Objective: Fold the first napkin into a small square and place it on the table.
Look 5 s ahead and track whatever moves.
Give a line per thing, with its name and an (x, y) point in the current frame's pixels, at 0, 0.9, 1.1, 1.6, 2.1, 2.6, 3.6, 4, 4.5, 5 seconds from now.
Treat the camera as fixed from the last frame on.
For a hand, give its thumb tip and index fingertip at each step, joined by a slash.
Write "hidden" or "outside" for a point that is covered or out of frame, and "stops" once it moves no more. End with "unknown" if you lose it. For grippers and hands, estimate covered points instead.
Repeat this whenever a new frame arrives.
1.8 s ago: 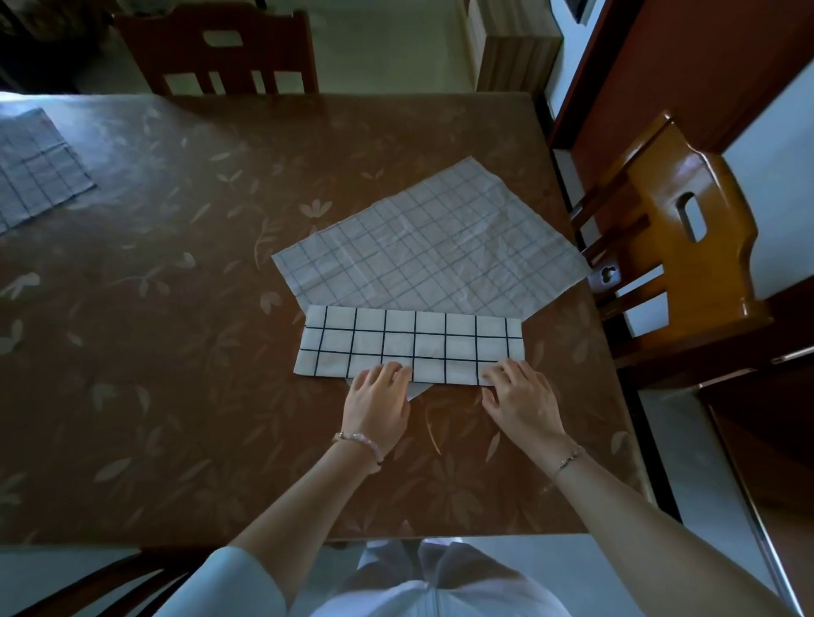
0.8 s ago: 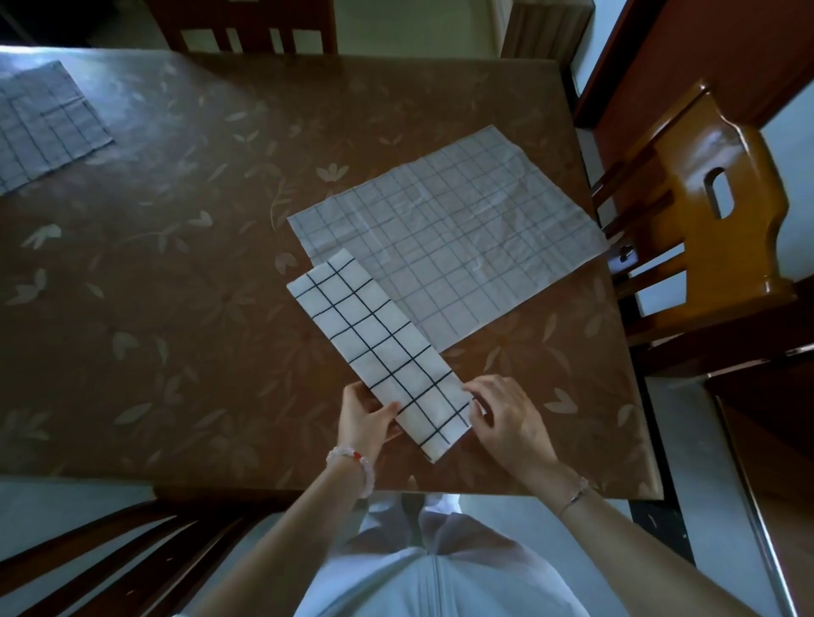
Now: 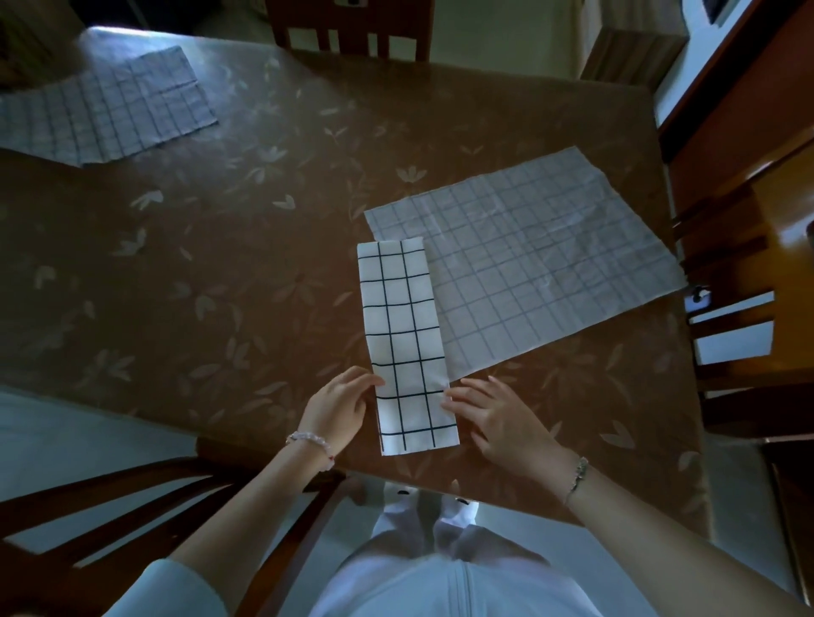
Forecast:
white napkin with black grid: (404, 343) (402, 342) (410, 352) (419, 364) (412, 356) (421, 351) (417, 338) stops
left hand: (356, 396)/(382, 383) (374, 407)/(385, 399) (383, 416)/(390, 412) (384, 387)/(383, 387) (353, 312)/(361, 303) (369, 311)/(376, 310) (367, 305)/(371, 309) (367, 311)/(370, 303) (415, 376)/(405, 347) (430, 402)/(403, 328)
right hand: (471, 431)/(443, 399) (465, 419)/(449, 389) (467, 423)/(455, 409) (458, 372)/(458, 372) (439, 334)/(443, 330) (442, 315)/(444, 324) (427, 377)/(427, 348) (425, 380)/(429, 351) (423, 380)/(428, 349) (443, 381)/(451, 348)

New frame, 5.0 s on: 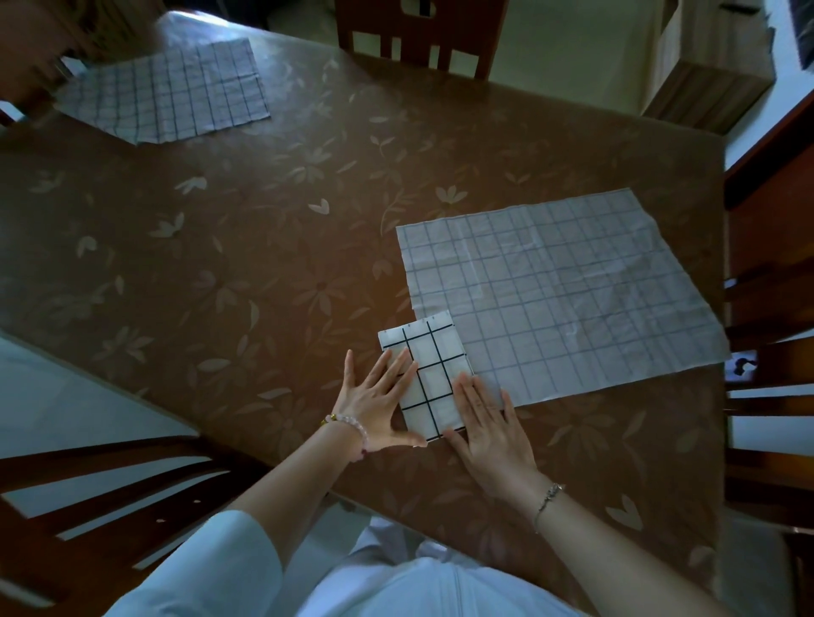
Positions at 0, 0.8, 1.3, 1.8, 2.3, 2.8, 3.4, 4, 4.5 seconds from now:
white napkin with black grid: (429, 369) (427, 372) (431, 373) (434, 427) (435, 436) (438, 419) (436, 411) stops
left hand: (430, 439)/(415, 355) (422, 454)/(424, 428) (409, 446)/(416, 429) (397, 505)/(409, 463) (385, 479)/(397, 462) (397, 421)/(391, 413) (400, 388)/(393, 388) (394, 420)/(421, 389) (414, 429)/(420, 386)
right hand: (446, 418)/(462, 383) (440, 426)/(456, 373) (458, 442)/(458, 403) (467, 504)/(458, 483) (467, 511)/(455, 472) (466, 434)/(468, 421) (474, 404)/(482, 406) (463, 425)/(449, 386) (444, 422)/(449, 389)

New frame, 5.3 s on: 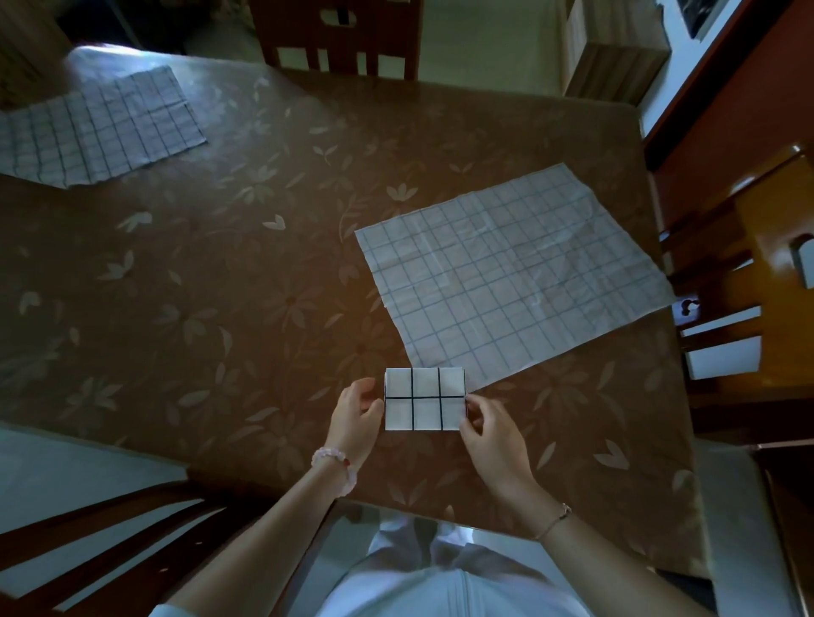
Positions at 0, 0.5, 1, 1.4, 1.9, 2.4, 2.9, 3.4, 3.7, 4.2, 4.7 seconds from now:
white napkin with black grid: (425, 398) (417, 395) (417, 371) (408, 376) (378, 485) outside outside outside outside outside outside
left hand: (378, 398)/(375, 378) (385, 406)/(365, 391) (399, 389)/(394, 383) (384, 374)/(382, 363) (333, 443)/(340, 437) outside/(136, 590) outside outside outside outside outside
right hand: (461, 409)/(464, 390) (457, 412)/(455, 392) (439, 394)/(435, 401) (431, 386)/(426, 379) (414, 455)/(405, 440) (236, 606)/(235, 574) outside outside outside outside (0, 320)/(21, 297)

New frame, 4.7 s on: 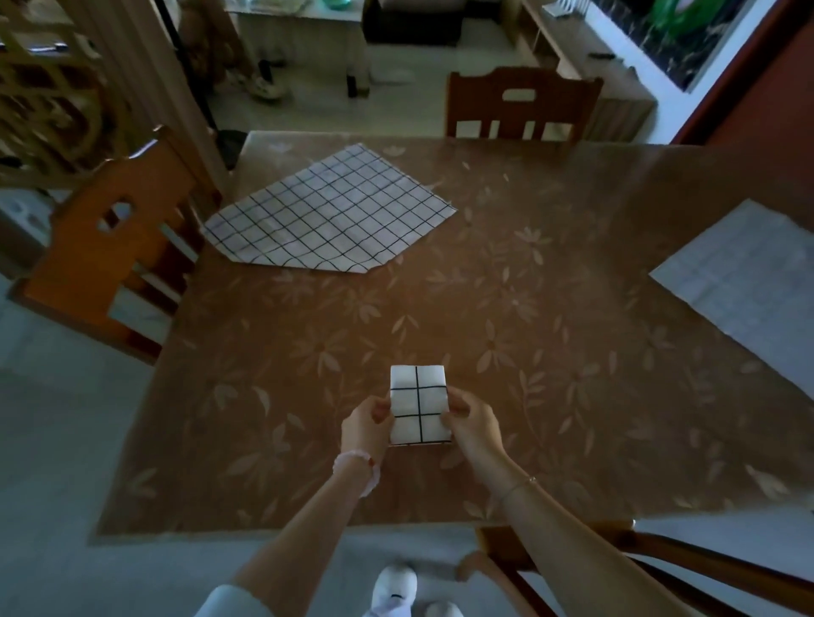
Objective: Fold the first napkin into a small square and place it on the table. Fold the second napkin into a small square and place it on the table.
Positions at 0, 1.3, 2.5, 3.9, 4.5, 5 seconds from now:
left hand: (391, 415)/(395, 408) (388, 438)/(399, 422) (647, 452)/(673, 478) outside outside outside
right hand: (446, 413)/(442, 386) (448, 441)/(445, 411) (734, 493)/(718, 509) outside outside outside

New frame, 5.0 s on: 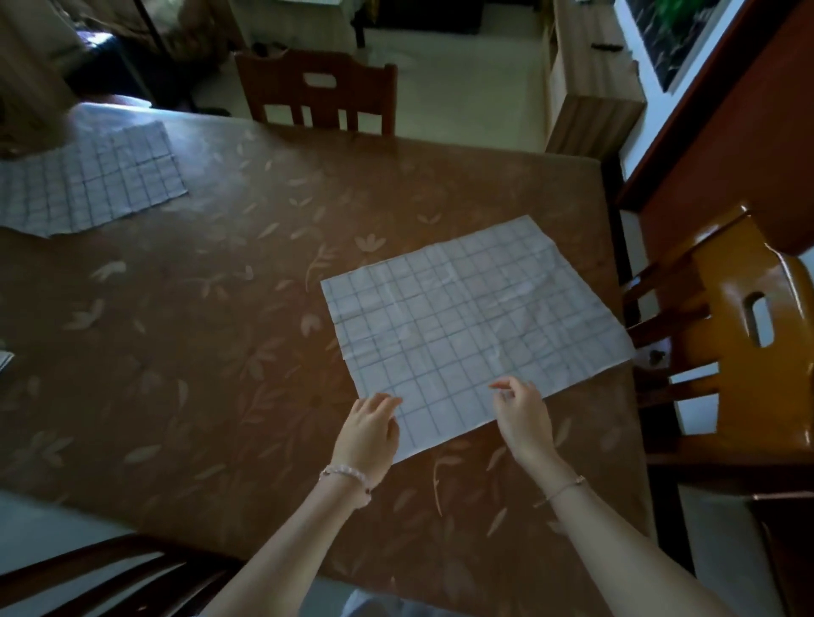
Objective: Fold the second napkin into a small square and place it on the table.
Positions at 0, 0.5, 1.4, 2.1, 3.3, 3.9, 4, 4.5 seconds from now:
larger white checked napkin: (471, 331) (475, 330) (430, 351) (418, 385) (419, 385) (419, 364) (419, 360) (419, 343)
left hand: (391, 411)/(400, 392) (392, 422)/(403, 391) (366, 409)/(381, 377) (348, 509)/(359, 456) (306, 498)/(338, 448) (326, 400)/(327, 404) (330, 378)/(331, 381) (347, 293)/(348, 296)
right hand: (497, 391)/(488, 387) (492, 406)/(496, 373) (453, 438)/(462, 400) (436, 514)/(449, 464) (482, 511)/(462, 476) (486, 425)/(486, 426) (486, 403)/(489, 401) (483, 314)/(487, 315)

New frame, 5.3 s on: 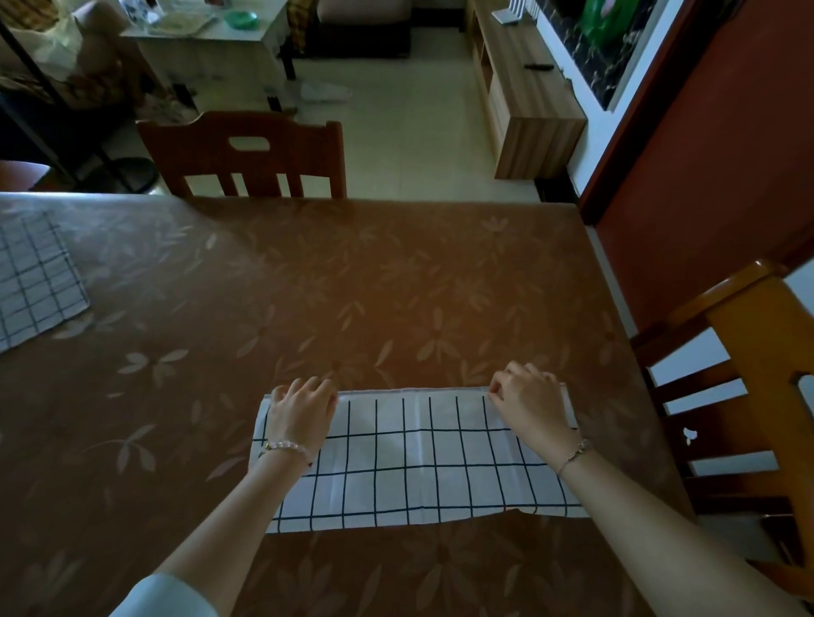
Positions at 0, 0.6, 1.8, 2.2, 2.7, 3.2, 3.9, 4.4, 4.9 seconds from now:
larger white checked napkin: (417, 457) (415, 443) (415, 436) (420, 439) (415, 441) (420, 438) (419, 440) (420, 446) (427, 584)
left hand: (332, 396)/(332, 394) (334, 395)/(333, 393) (423, 456)/(413, 422) (430, 461)/(412, 423) (424, 471)/(416, 414) (364, 497)/(362, 466) (397, 529)/(396, 479) (328, 531)/(339, 497) outside
right hand: (490, 388)/(492, 388) (488, 375)/(490, 376) (490, 382)/(494, 375) (462, 505)/(456, 466) (490, 497)/(493, 457) (487, 500)/(496, 456) (482, 512)/(482, 471) (510, 514)/(505, 496) outside

